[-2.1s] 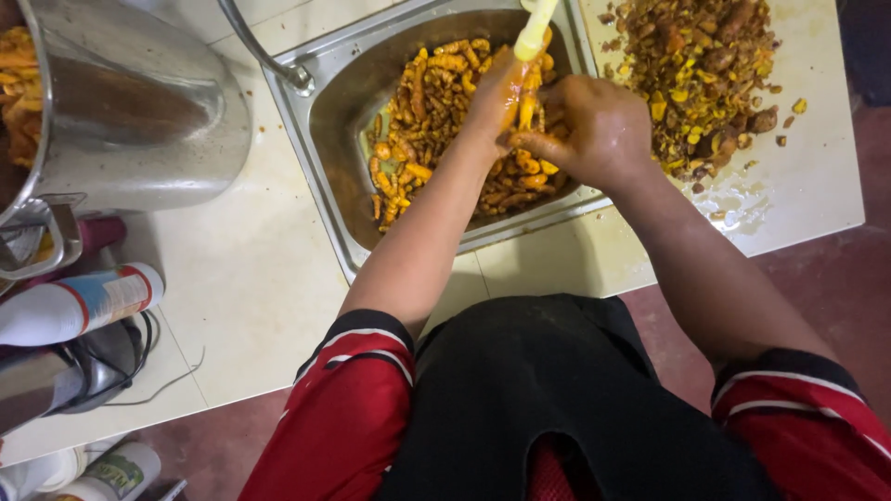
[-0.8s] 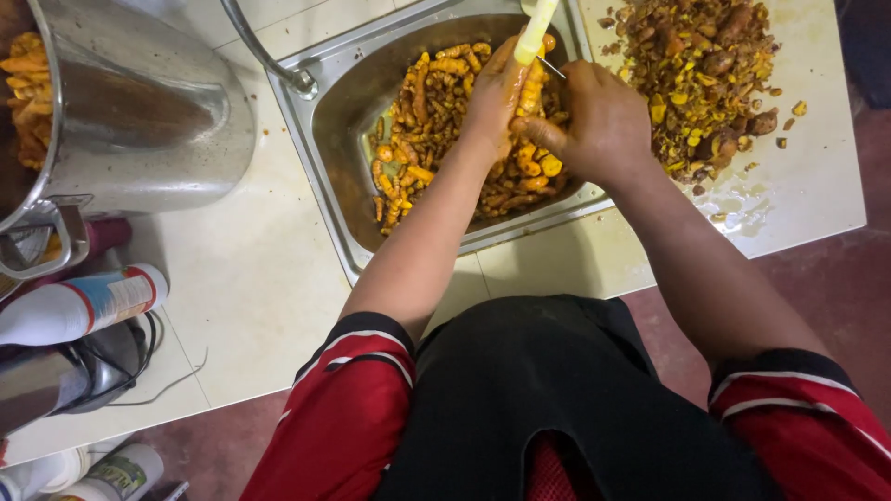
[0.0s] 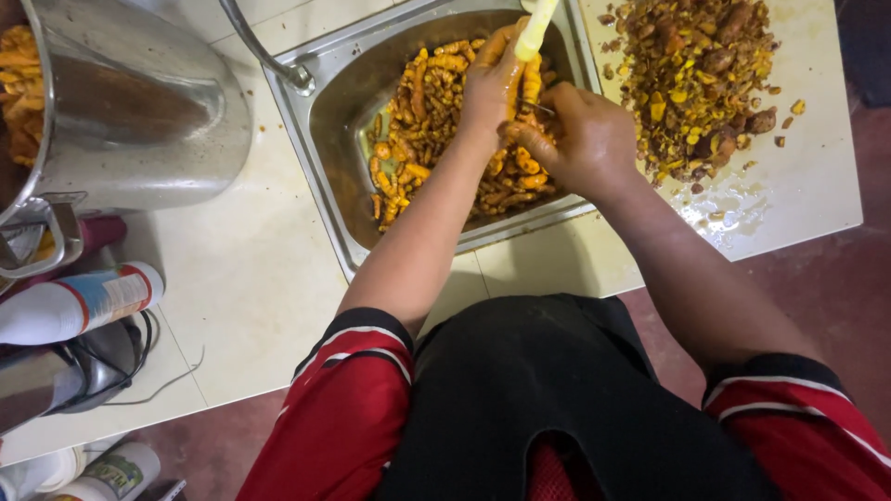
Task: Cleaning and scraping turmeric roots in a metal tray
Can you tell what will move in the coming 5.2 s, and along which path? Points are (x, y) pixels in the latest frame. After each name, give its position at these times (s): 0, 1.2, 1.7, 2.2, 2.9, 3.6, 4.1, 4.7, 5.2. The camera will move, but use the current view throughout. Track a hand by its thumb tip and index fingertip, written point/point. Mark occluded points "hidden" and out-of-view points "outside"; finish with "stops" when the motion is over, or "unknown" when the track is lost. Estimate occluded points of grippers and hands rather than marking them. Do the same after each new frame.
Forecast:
black-handled knife: (548, 111) hidden hidden hidden hidden hidden (754, 123) (689, 178) (684, 184)
long knobbly turmeric root: (530, 84) (527, 87) (534, 93) (534, 107) (533, 110) (519, 94) (535, 81) hidden hidden
left hand: (524, 37)/(533, 31) (526, 25)/(560, 49) (533, 46)/(542, 66) (545, 43)/(549, 75) (558, 40)/(559, 68) (510, 53)/(540, 60) (542, 65)/(544, 42) (523, 47)/(500, 78) (489, 115)/(491, 107)
right hand: (508, 129)/(544, 109) (524, 125)/(545, 105) (524, 130)/(554, 122) (520, 136)/(551, 104) (520, 141)/(567, 127) (622, 100)/(613, 103) (731, 117)/(749, 90) (736, 142)/(685, 135) (676, 165)/(679, 177)

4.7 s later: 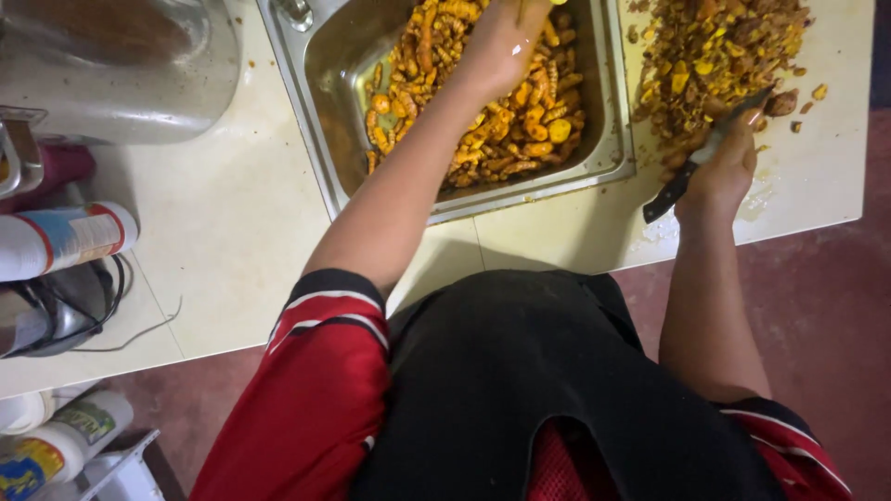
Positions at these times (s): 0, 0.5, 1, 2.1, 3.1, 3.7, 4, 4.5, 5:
black-handled knife: (703, 153) (694, 160) (694, 165) (621, 127) (677, 189) (677, 161) (631, 161) (624, 154) (552, 59)
small turmeric root: hidden hidden (539, 67) (562, 92) (545, 39) (530, 80) (558, 89) (496, 121) hidden
left hand: outside/(519, 24) (499, 70)/(501, 61) (550, 11)/(576, 16) (563, 90)/(560, 82) (532, 21)/(527, 15) (520, 63)/(535, 49) (548, 86)/(565, 62) (526, 124)/(500, 105) (447, 40)/(445, 16)
right hand: (760, 117)/(705, 107) (689, 140)/(690, 153) (695, 145)/(692, 151) (609, 136)/(607, 68) (670, 118)/(693, 60) (687, 105)/(707, 41) (623, 144)/(623, 87) (618, 135)/(643, 86) outside

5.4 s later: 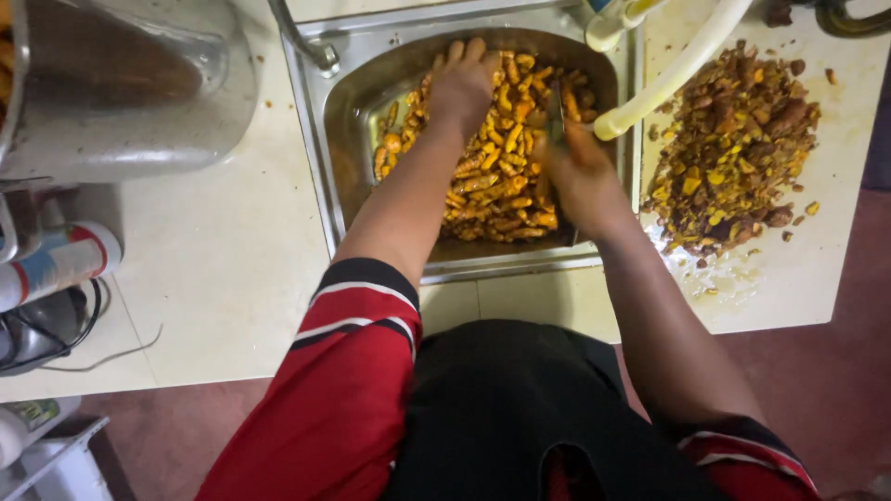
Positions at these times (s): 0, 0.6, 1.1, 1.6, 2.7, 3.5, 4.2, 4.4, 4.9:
black-handled knife: (557, 132) (662, 254) (630, 215) (598, 243) (595, 240) (593, 234) (721, 253) (725, 256) (655, 265)
slender turmeric root: hidden (575, 138) (561, 153) (574, 193) (571, 198) (572, 205) (570, 138) (574, 126) (573, 135)
left hand: (471, 79)/(496, 57) (578, 95)/(599, 127) (561, 141)/(576, 125) (574, 199)/(593, 168) (572, 211)/(586, 189) (578, 211)/(582, 205) (574, 119)/(598, 107) (584, 111)/(596, 95) (587, 89)/(607, 91)
right hand: (537, 144)/(529, 122) (701, 206)/(668, 218) (627, 240)/(634, 184) (596, 261)/(618, 201) (598, 262)/(619, 204) (594, 256)/(606, 206) (741, 217)/(778, 169) (757, 232)/(791, 205) (645, 253)/(659, 224)

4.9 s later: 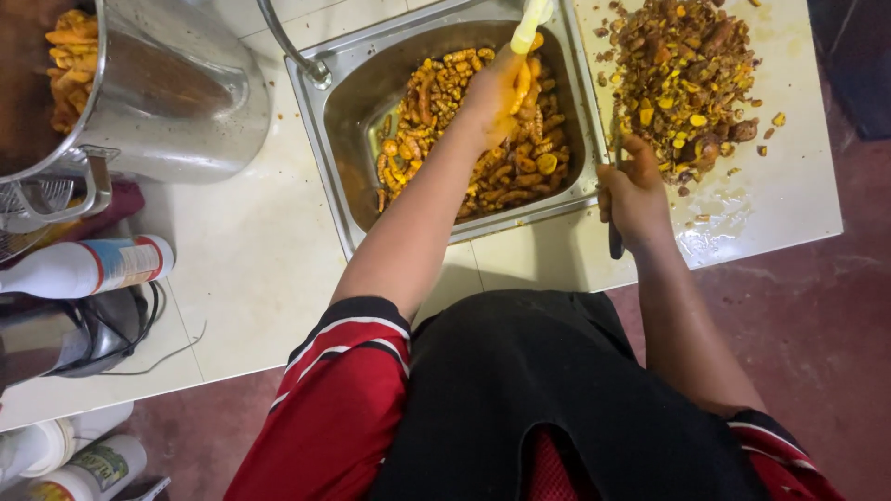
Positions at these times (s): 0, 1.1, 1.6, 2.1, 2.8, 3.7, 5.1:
black-handled knife: (617, 178) (509, 143) (549, 159) (653, 177) (600, 187) (595, 178) (526, 129)
slender turmeric root: (522, 86) (495, 111) (498, 122) hidden hidden hidden hidden
thick turmeric root: hidden hidden hidden hidden hidden (521, 87) (509, 110)
left hand: (521, 43)/(541, 44) (456, 85)/(491, 96) (462, 96)/(493, 121) (435, 129)/(397, 119) (438, 119)/(451, 72) (522, 61)/(543, 72) (495, 80)/(501, 66)
right hand: (603, 169)/(610, 141) (510, 160)/(513, 118) (542, 136)/(548, 102) (668, 129)/(703, 91) (601, 159)/(595, 150) (596, 160)/(592, 152) (498, 142)/(521, 134)

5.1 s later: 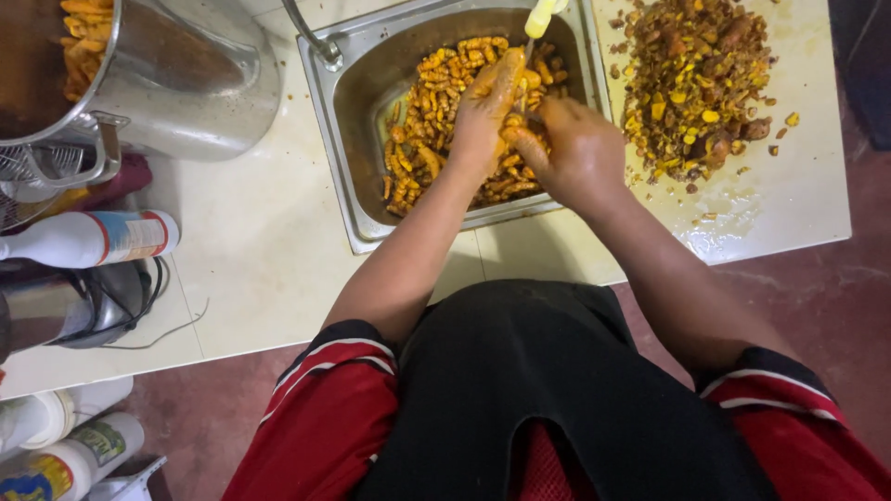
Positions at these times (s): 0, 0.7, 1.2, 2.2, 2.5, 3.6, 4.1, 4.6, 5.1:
black-handled knife: (540, 120) (534, 134) (538, 139) hidden hidden (551, 50) hidden hidden hidden
thick turmeric root: (523, 100) (530, 98) (533, 101) (536, 112) (531, 99) (531, 55) (529, 37) (541, 71) (517, 64)
left hand: (511, 69)/(518, 55) (524, 60)/(536, 57) (527, 54)/(540, 102) (540, 86)/(543, 98) (531, 56)/(538, 74) outside/(538, 25) outside/(536, 19) (562, 16)/(559, 62) (527, 63)/(525, 44)
right hand: (511, 132)/(535, 124) (506, 140)/(535, 137) (514, 147)/(556, 152) (521, 142)/(569, 126) (515, 118)/(557, 108) (520, 68)/(559, 65) (524, 66)/(549, 71) (565, 44)/(570, 73) (681, 31)/outside

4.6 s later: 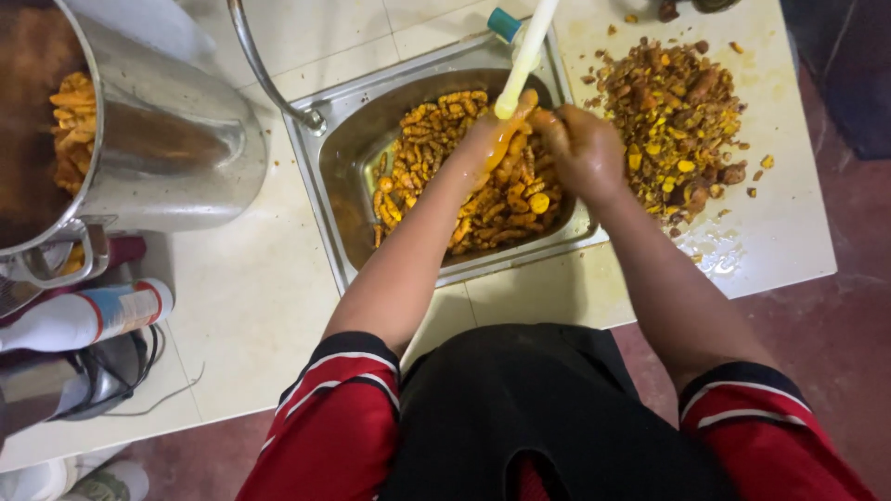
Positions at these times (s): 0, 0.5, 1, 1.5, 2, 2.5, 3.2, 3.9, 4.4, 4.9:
black-handled knife: hidden hidden (533, 143) (526, 153) (531, 179) (532, 181) (534, 183) (621, 145) (691, 115) (539, 147)
thick turmeric root: (517, 139) (494, 133) (511, 141) (514, 140) (517, 151) (518, 160) (516, 165) (511, 155) (500, 139) (515, 147)
left hand: (532, 92)/(534, 129) (502, 134)/(501, 112) (508, 136)/(513, 119) (512, 133)/(524, 117) (518, 145)/(530, 130) (526, 140)/(540, 133) (531, 134)/(517, 165) (517, 119)/(516, 152) (496, 117)/(507, 124) (513, 128)/(521, 129)
right hand: (537, 116)/(545, 139) (647, 103)/(713, 62) (534, 155)/(538, 145) (500, 180)/(538, 155) (505, 184)/(543, 186) (514, 185)/(547, 177) (508, 190)/(546, 191) (539, 154)/(561, 161) (647, 138)/(688, 95) (512, 173)/(544, 146)

